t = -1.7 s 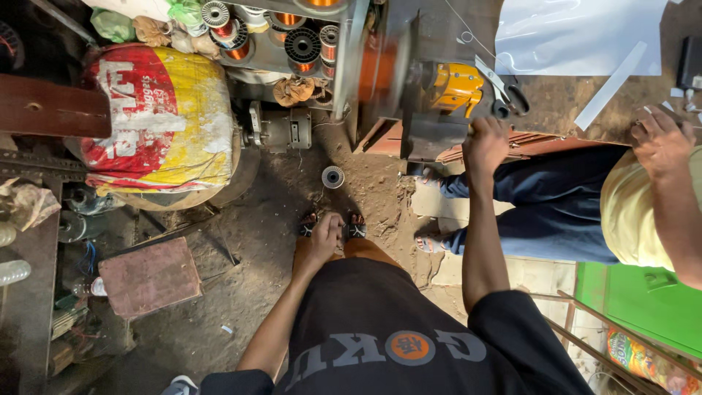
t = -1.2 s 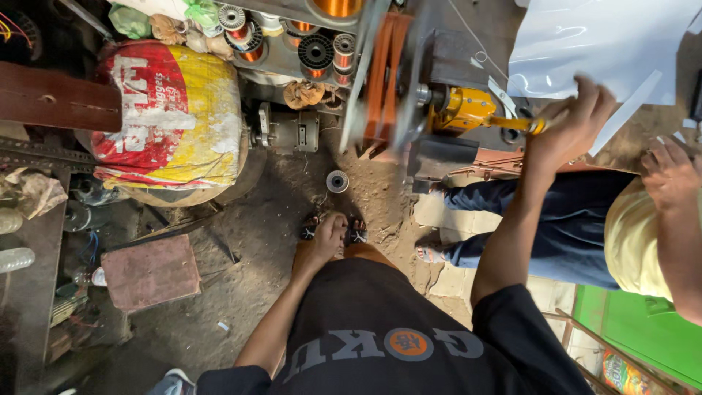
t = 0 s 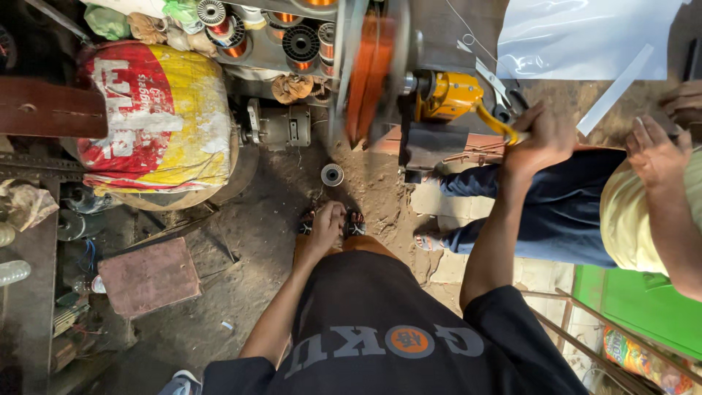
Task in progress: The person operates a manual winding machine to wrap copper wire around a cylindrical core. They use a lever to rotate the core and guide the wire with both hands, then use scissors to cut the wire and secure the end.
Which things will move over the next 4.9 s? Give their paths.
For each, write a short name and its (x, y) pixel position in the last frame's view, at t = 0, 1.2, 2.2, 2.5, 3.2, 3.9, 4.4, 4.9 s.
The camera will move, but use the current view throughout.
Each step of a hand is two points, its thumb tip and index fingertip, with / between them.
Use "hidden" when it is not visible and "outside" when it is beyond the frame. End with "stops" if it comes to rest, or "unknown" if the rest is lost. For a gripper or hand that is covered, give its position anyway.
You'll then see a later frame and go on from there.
yellow crank lever with wooden handle: (496, 124) (489, 120) (475, 122) (505, 107) (473, 107) (504, 74) (475, 96) (510, 100)
winding former with copper coil: (370, 72) (375, 73) (368, 56) (371, 76) (376, 68) (373, 75) (371, 54) (384, 80)
right hand: (540, 104)/(528, 128) (520, 109)/(517, 127) (494, 123)/(492, 131) (544, 79)/(536, 98) (480, 119)/(479, 117) (533, 44)/(526, 52) (485, 117)/(480, 115) (553, 70)/(542, 86)

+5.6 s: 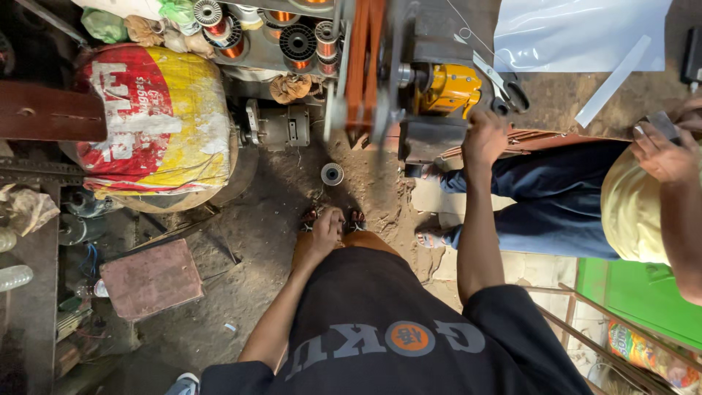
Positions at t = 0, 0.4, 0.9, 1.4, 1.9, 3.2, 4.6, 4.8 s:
yellow crank lever with wooden handle: (469, 108) (481, 124) (502, 71) (476, 101) (473, 126) (501, 65) (481, 105) (482, 105)
winding former with copper coil: (364, 64) (371, 64) (373, 65) (367, 82) (365, 70) (369, 82) (372, 65) (373, 90)
left hand: (337, 213)/(341, 217) (339, 212)/(343, 216) (338, 207)/(341, 210) (338, 206)/(343, 211) (338, 208)/(342, 209) (338, 205)/(341, 206) (347, 185)/(351, 189) (348, 185)/(352, 187)
right hand: (477, 121)/(471, 118) (503, 119)/(499, 133) (529, 40)/(524, 51) (476, 97)/(479, 98) (486, 137)/(486, 144) (531, 145)/(523, 132) (468, 100)/(485, 101) (467, 109)/(483, 105)

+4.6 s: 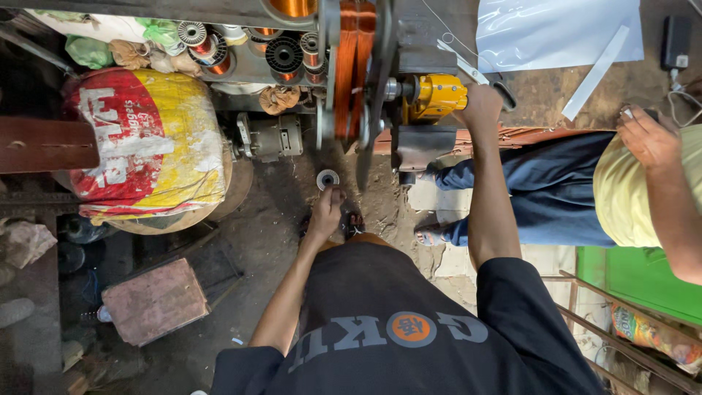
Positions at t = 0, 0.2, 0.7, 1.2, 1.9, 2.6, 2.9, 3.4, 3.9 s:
yellow crank lever with wooden handle: (463, 101) (464, 101) (464, 93) (474, 91) stops
winding former with copper coil: (353, 70) (356, 94) (353, 73) (376, 74) (376, 74) (364, 70) (358, 72) (354, 70) (360, 66)
left hand: (338, 190)/(342, 193) (339, 189)/(343, 191) (342, 196)/(346, 196) (353, 215)/(355, 214) (324, 132)/(332, 120) (355, 100)/(360, 98) (350, 96)/(356, 93) (350, 95)/(354, 95) (354, 92)/(357, 96)
right hand: (450, 97)/(467, 97) (450, 105)/(465, 100) (460, 102)/(467, 93) (385, 180)/(387, 162) (366, 190)/(361, 182) (351, 203)/(344, 191) (347, 207)/(340, 195) (378, 201)/(377, 194) (348, 163)/(339, 146)

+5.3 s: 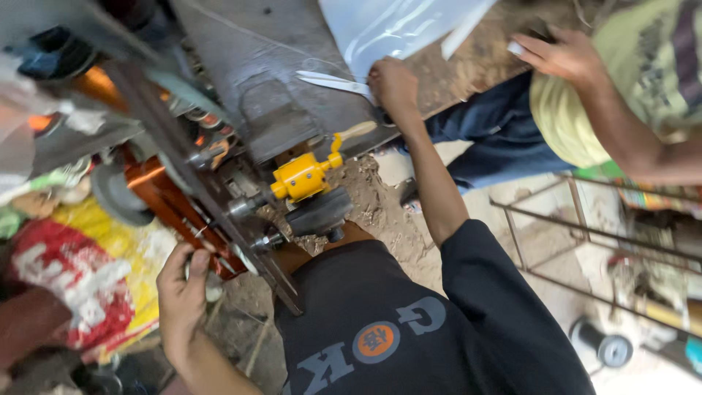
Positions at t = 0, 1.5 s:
winding former with copper coil: (181, 214) (217, 258)
thin white tie string: (287, 48) (242, 162)
left hand: (203, 251)/(208, 250) (233, 293)/(215, 271)
right hand: (369, 77)/(372, 73) (260, 327)/(243, 318)

